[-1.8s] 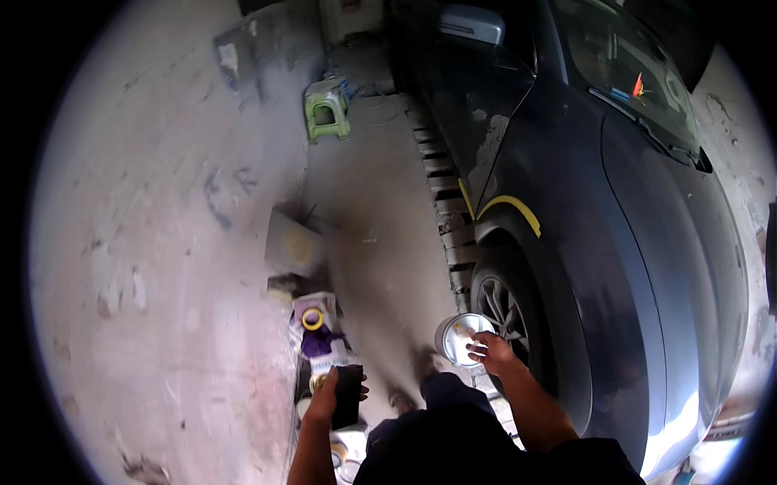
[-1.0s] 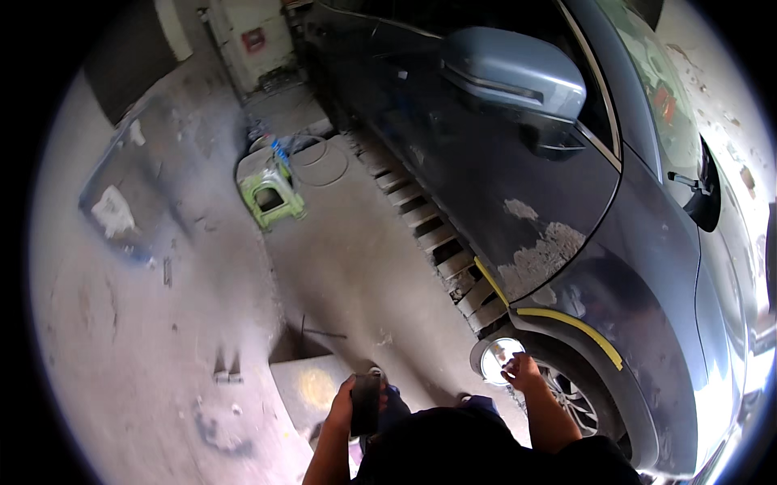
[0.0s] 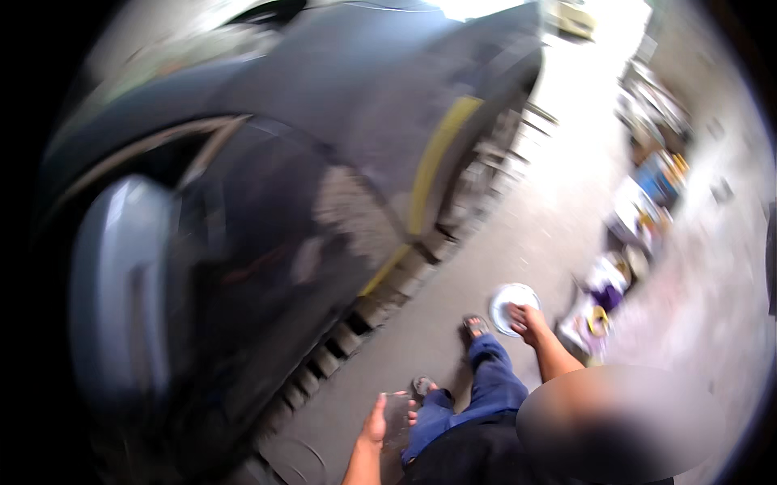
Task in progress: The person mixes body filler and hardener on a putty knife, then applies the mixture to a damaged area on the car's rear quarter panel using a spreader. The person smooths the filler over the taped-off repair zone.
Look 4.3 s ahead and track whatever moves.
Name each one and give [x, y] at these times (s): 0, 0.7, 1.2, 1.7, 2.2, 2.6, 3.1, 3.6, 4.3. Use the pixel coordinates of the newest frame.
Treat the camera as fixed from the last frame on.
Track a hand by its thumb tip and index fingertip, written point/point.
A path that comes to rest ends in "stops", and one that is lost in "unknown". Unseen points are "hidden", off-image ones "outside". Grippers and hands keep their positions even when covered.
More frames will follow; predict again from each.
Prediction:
metal can of body filler: [514, 310] [546, 332] [551, 317] stops
round white can lid: [515, 308] [547, 332] [552, 319] stops
small white hardener tube: [515, 303] [529, 335] [540, 325] [540, 322] [540, 350] [516, 352] [530, 348] stops
narrow dark scraper blade: [396, 420] [452, 370] [491, 327] [516, 293] [504, 298] [511, 306] [526, 309] [545, 333] [522, 321]
left hand: [379, 393]/[405, 394] [467, 351]/[462, 363] [503, 310]/[500, 322] [528, 273]/[530, 281] [516, 277]/[519, 289] [518, 288]/[519, 289] [526, 296]/[527, 296] stops
right hand: [520, 309]/[513, 308] [531, 332]/[526, 331] [543, 328]/[541, 330] [536, 328]/[548, 325] [539, 349]/[542, 352] [527, 352]/[528, 352] [533, 316]/[529, 315] [559, 334]/[548, 315] [528, 317]/[534, 308]

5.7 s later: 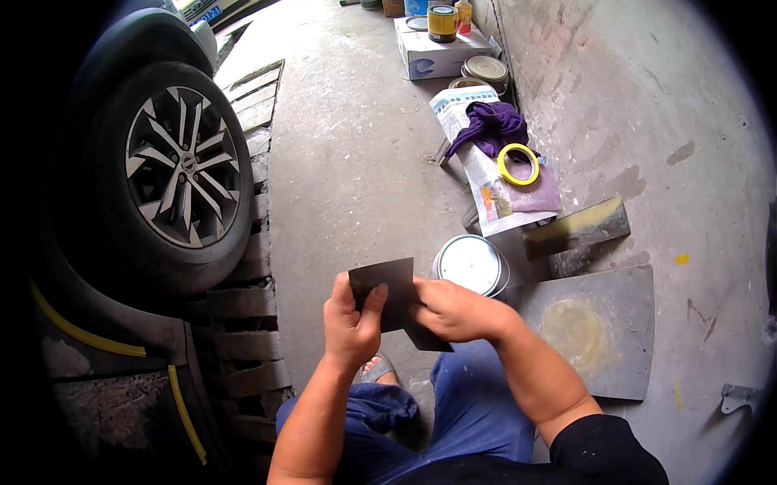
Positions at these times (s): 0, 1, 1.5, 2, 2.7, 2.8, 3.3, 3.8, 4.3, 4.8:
narrow dark scraper blade: [429, 336] [340, 311] [380, 339] [387, 324] [376, 258] [380, 259] [408, 275] [399, 279] [141, 323] hidden
wide steel scraper blade: [382, 292] [427, 297] [434, 298] [426, 290] [426, 289] [429, 291] [428, 281] [431, 279] [364, 282] [59, 280]
left hand: [379, 285]/[372, 278] [328, 258]/[341, 292] [392, 297]/[388, 303] [381, 266]/[389, 274] [346, 259]/[358, 260] [353, 263]/[367, 254] [398, 287]/[398, 266] [382, 285]/[399, 279] [264, 331]/[276, 316] [72, 193]/[112, 182]
right hand: [414, 306]/[399, 285] [431, 286]/[432, 279] [435, 281]/[438, 283] [442, 275]/[436, 261] [430, 293]/[431, 291] [432, 284]/[436, 280] [428, 276]/[434, 264] [429, 275]/[429, 259] [378, 425]/[372, 397] unknown

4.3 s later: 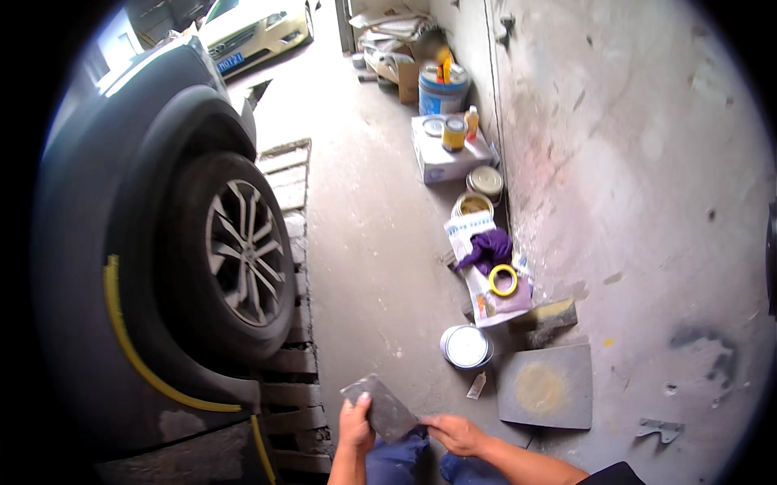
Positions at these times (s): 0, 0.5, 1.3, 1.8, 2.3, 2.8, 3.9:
narrow dark scraper blade: [381, 407] [318, 459] hidden hidden hidden outside outside
wide steel scraper blade: [428, 376] [389, 407] [411, 143] [400, 83] [412, 71] [425, 56] hidden
left hand: [367, 396]/[370, 387] [364, 380]/[345, 360] [289, 294]/[284, 305] [297, 139]/[292, 153] [295, 52]/[297, 61] [324, 19]/[329, 24] [395, 11]/[400, 17]
right hand: [430, 433]/[424, 422] [384, 404]/[379, 378] [417, 136]/[418, 136] [404, 77]/[407, 79] [414, 69]/[417, 70] [430, 54]/[433, 56] [399, 31]/[407, 33]

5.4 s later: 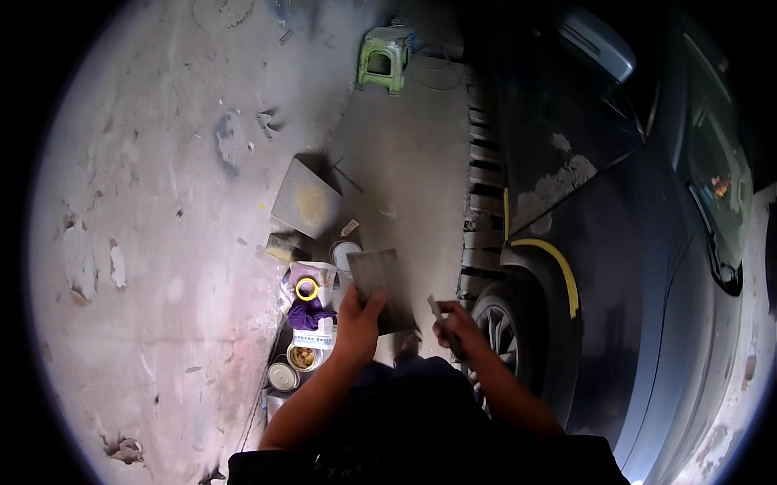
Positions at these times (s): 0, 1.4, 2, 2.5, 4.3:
wide steel scraper blade: [380, 290] [361, 139] [368, 160] [403, 156] [396, 233]
wide steel scraper blade: [443, 325] hidden [328, 151] [380, 163] [386, 246]
left hand: [380, 292]/[379, 280] [339, 132]/[342, 139] [348, 165]/[356, 169] [389, 161]/[395, 157] [398, 235]/[397, 241]
right hand: [447, 317]/[435, 309] [361, 132]/[356, 133] [318, 155]/[317, 151] [377, 154]/[371, 157] [391, 230]/[388, 231]

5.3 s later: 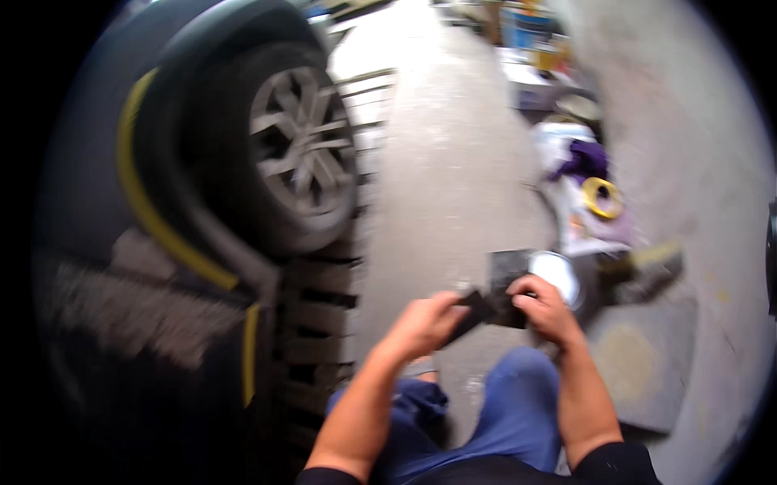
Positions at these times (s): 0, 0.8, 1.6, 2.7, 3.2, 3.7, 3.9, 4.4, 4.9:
round white can lid: [554, 278] [554, 278] [554, 278] [544, 280] [582, 332] [543, 406] [548, 403] [568, 390] [568, 390]
wide steel scraper blade: [466, 316] [464, 336] [469, 349] [422, 338] [426, 324] [441, 318] [455, 332] [488, 312] [510, 321]
wide steel scraper blade: [510, 287] [514, 348] [514, 310] [455, 309] [460, 309] [486, 305] [509, 306] [591, 321] [588, 340]
left hand: [461, 309]/[457, 307] [471, 287]/[465, 288] [476, 309]/[473, 312] [424, 291]/[426, 283] [431, 273]/[434, 285] [454, 276]/[454, 286] [475, 288]/[472, 295] [497, 282]/[495, 282] [506, 296]/[503, 281]
right hand: [513, 299]/[511, 294] [514, 329]/[509, 310] [529, 308]/[532, 306] [558, 301]/[559, 305] [592, 353]/[596, 348] [541, 418]/[542, 418] [546, 359]/[543, 352] [593, 339]/[595, 326] [592, 357]/[598, 339]

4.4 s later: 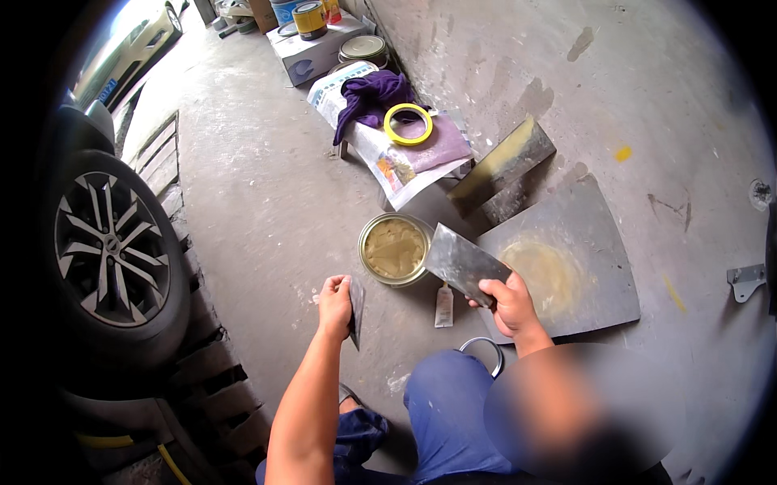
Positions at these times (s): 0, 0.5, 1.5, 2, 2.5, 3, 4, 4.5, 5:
wide steel scraper blade: [356, 312] [387, 305] [385, 348] [380, 349] [377, 348] [355, 332] [349, 383] [322, 364] [325, 347]
wide steel scraper blade: [467, 266] [478, 285] hidden hidden hidden [405, 268] [376, 359] [351, 318] [342, 282]
left hand: [345, 277]/[345, 277] [366, 283]/[356, 269] [370, 318]/[358, 305] [369, 318]/[358, 306] [370, 319]/[360, 306] [343, 300]/[347, 304] [317, 353]/[325, 321] [300, 357]/[304, 327] [285, 337]/[289, 307]
right hand: [481, 284]/[476, 267] [493, 301]/[491, 276] [396, 302]/[395, 295] [384, 294]/[378, 285] [392, 302]/[371, 299] [440, 271]/[423, 262] [415, 351]/[442, 353] [399, 324]/[369, 337] [401, 282]/[360, 286]

